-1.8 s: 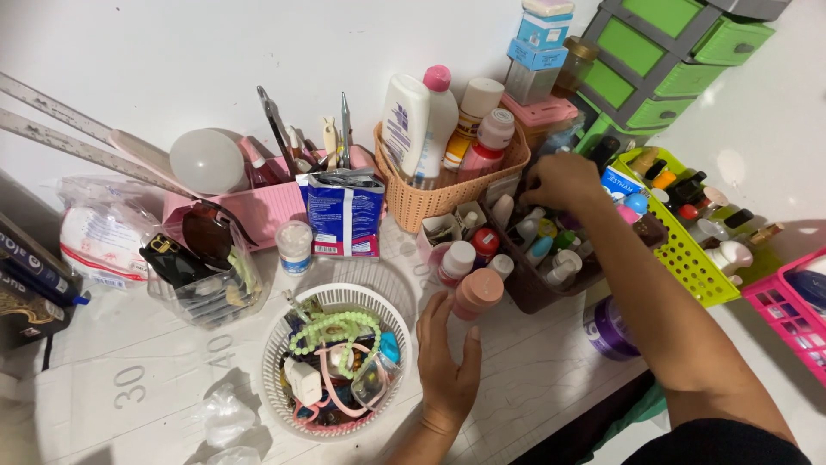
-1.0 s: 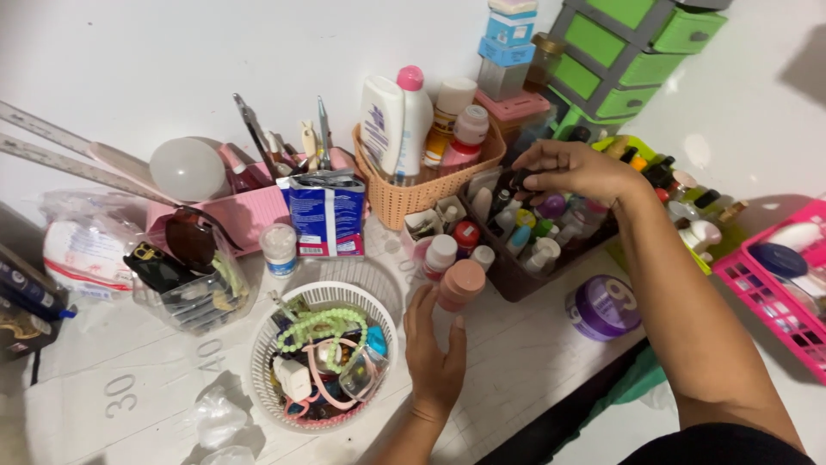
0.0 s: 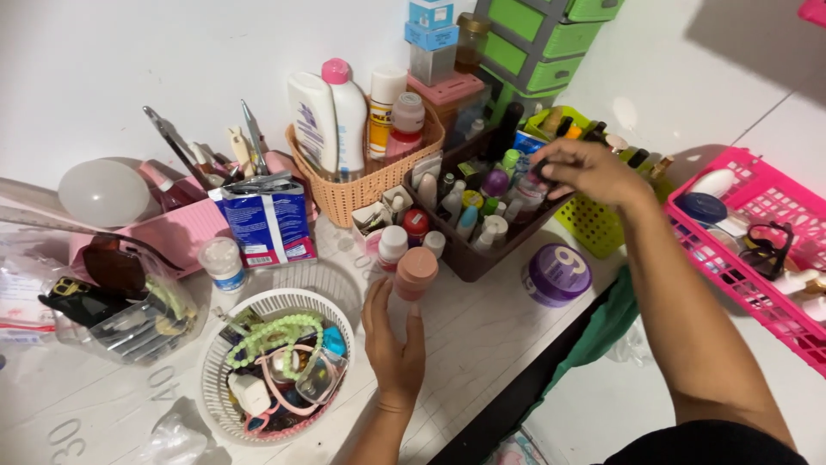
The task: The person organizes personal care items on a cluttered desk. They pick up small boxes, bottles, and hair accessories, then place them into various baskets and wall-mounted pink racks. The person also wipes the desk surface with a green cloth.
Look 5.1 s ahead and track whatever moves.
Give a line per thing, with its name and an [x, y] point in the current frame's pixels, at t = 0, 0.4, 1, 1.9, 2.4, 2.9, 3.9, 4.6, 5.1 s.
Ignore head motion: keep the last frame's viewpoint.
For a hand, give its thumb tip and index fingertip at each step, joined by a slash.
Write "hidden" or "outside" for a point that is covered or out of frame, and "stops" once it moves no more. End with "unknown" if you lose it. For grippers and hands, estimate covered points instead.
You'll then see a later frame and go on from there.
small black clip: [539, 169] hidden hidden [509, 199] [594, 139] [660, 154] [657, 143] [473, 199] [334, 297]
left hand: [408, 310]/[388, 284] [408, 309]/[389, 282] [407, 309]/[388, 284] [411, 310]/[393, 282] [412, 313]/[393, 284] [412, 313]/[392, 285] [410, 317]/[391, 287] [438, 328]/[420, 296] [232, 384]/[211, 363]
right hand: [546, 173]/[531, 162] [515, 207]/[506, 197] [518, 212]/[509, 217] [513, 202]/[511, 185] [597, 153]/[586, 126] [675, 169]/[672, 149] [673, 151]/[660, 133] [483, 216]/[465, 196] [338, 323]/[318, 304]

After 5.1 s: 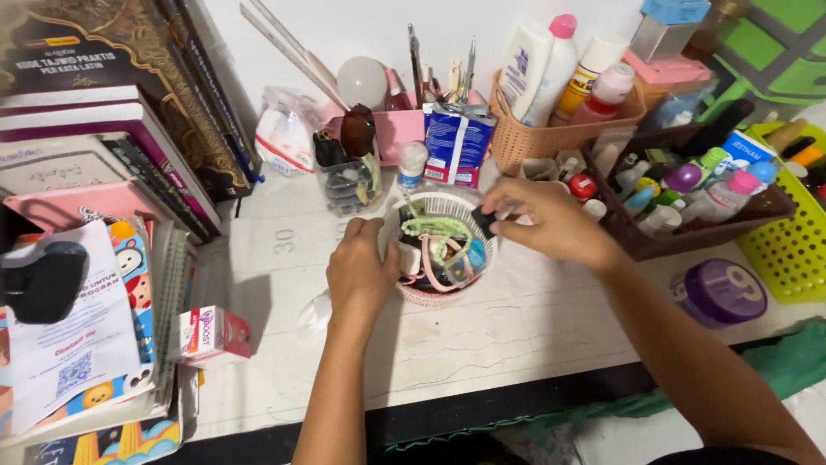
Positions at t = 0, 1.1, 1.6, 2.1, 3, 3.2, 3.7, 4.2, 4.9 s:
small black clip: [484, 220] [511, 179] stops
round white basket of accessories: [439, 248] [497, 202] stops
clear container with sunglasses and clips: [348, 174] [348, 174] [348, 174] [348, 176] [354, 179] [350, 175] [375, 175] [391, 172] [396, 176]
small clear jar with blue label: [412, 164] [412, 164] [412, 164] [412, 164] [410, 174] [410, 176] [428, 192] [428, 207] [443, 241]
crumpled clear plastic wrap: [316, 310] [316, 310] [316, 310] [335, 310] [396, 274] stops
left hand: [394, 245]/[384, 226] [445, 200]/[451, 175] [383, 211]/[384, 194] [351, 218]/[350, 204] [353, 202]/[311, 163] [362, 200]/[314, 158] [387, 201]/[348, 154] [398, 199]/[364, 150] [381, 201]/[363, 201]
right hand: [492, 228]/[484, 206] [554, 231]/[538, 216] [392, 297]/[375, 283] [343, 343]/[346, 330] [425, 177]/[410, 156] [426, 175]/[408, 154] [440, 197]/[429, 172] [436, 211]/[430, 188] [450, 253]/[448, 226]

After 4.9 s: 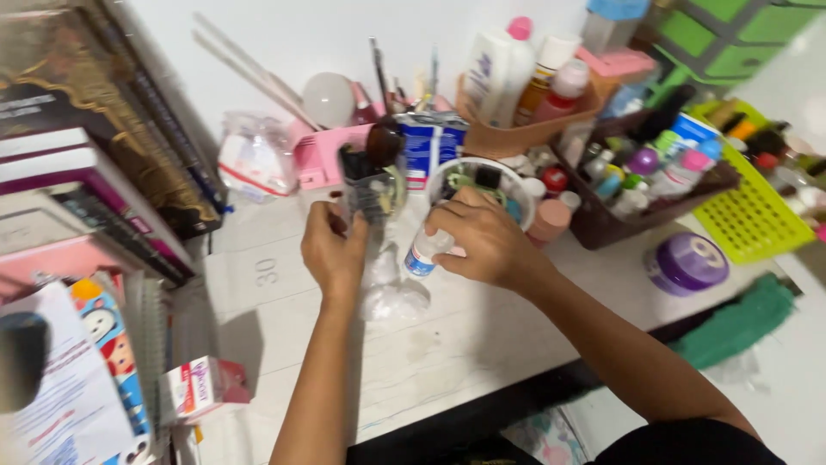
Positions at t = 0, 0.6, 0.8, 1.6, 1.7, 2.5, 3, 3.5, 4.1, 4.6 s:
round white basket of accessories: [480, 194] [474, 207] [474, 206] [464, 202] stops
small clear jar with blue label: [427, 249] [584, 247] [577, 240] [562, 218] [566, 219] [568, 225] stops
round purple jar: [688, 264] [688, 264] [688, 264] [688, 264] [688, 264] [685, 238] [684, 232] [689, 229] [700, 235] [700, 235]
left hand: [358, 216]/[339, 219] [467, 256]/[458, 220] [465, 250]/[454, 227] [542, 260]/[553, 226] [542, 262]/[550, 226] [608, 355]/[612, 319] [609, 343]/[601, 320] [599, 323]/[582, 313] [561, 308]/[550, 296] [546, 318]/[541, 303]
right hand: [437, 260]/[432, 235] [590, 260]/[594, 232] [588, 253]/[590, 230] [570, 224]/[571, 223] [576, 232]/[576, 220] [671, 264]/[700, 236] [671, 256]/[699, 230] [679, 243]/[704, 226] [610, 242]/[620, 238] [633, 245]/[644, 229]

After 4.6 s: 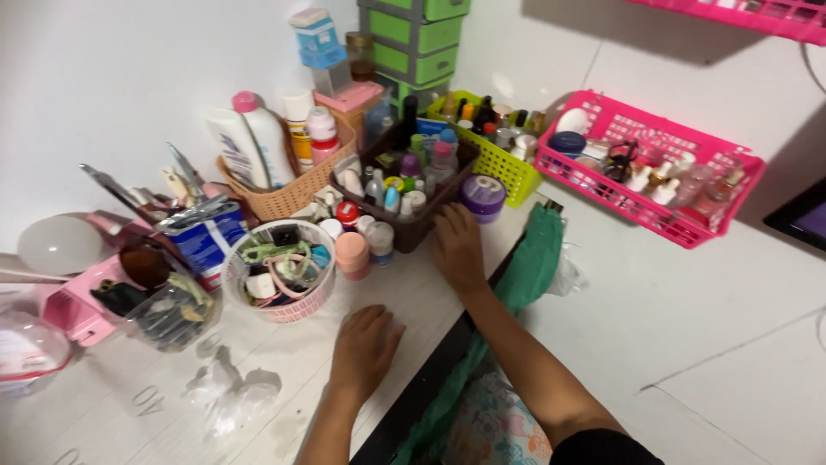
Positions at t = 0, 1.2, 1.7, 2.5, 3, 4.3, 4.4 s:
black-framed eyeglasses: [621, 160] [616, 170] [608, 124] [298, 198] [151, 212] [166, 248] [164, 252]
left hand: [400, 329]/[392, 317] [519, 149]/[514, 138] [507, 161]/[500, 137] [317, 222]/[285, 181] [140, 251]/[113, 235] [149, 228]/[155, 224] [142, 232]/[148, 224]
right hand: [435, 231]/[435, 215] [632, 163]/[611, 155] [630, 118]/[606, 106] [301, 181]/[282, 165] [137, 184]/[139, 177] [159, 241]/[134, 237] [159, 249]/[138, 240]

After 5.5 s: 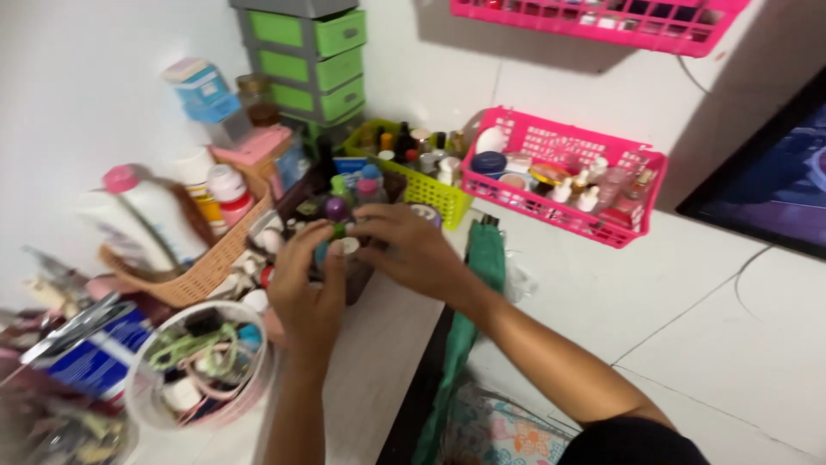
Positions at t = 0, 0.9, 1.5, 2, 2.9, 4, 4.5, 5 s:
small pale blue sachet: hidden hidden hidden [515, 136] hidden [520, 124] [498, 123] [498, 128]
left hand: [337, 241]/[333, 229] [457, 143]/[455, 138] [473, 135]/[471, 129] [463, 137]/[461, 130] [480, 140]/[479, 121] [482, 149]/[493, 127] stops
right hand: [353, 252]/[349, 232] [501, 138]/[488, 127] [515, 172]/[509, 159] [528, 147]/[523, 140] [533, 189]/[526, 176] [515, 136]/[523, 122] [502, 150]/[505, 127] [508, 152]/[511, 133]

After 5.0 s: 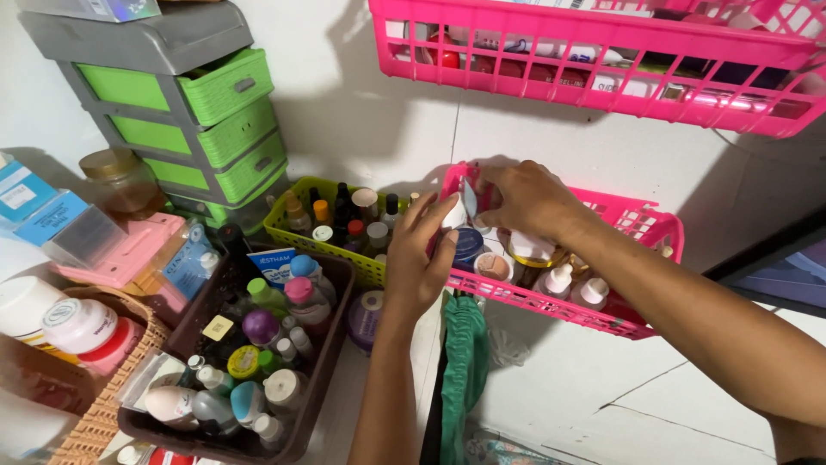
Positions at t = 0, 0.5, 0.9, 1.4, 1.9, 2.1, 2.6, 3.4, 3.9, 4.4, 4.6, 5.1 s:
small pale blue sachet: [469, 199] [477, 224] [469, 214] [491, 240] stops
small reddish-brown vial with green cap: hidden hidden hidden hidden hidden [521, 240] [523, 218] [479, 246] [482, 258] [565, 136] outside [675, 2]
left hand: [453, 235]/[457, 197] [457, 239]/[464, 208] [460, 234]/[465, 198] [474, 238]/[468, 210] [470, 234]/[463, 212] [470, 232]/[463, 211] [512, 253]/[491, 208] [481, 234]/[478, 212] [465, 222]/[469, 223] [438, 222]/[447, 226] stops
right hand: [482, 222]/[482, 194] [496, 233]/[483, 210] [492, 227]/[477, 217] [530, 287]/[522, 283] [525, 280]/[516, 266] [530, 239]/[523, 219] [560, 197]/[541, 182] [499, 270]/[484, 258] [478, 274]/[473, 200] [562, 149]/[575, 65] outside outside

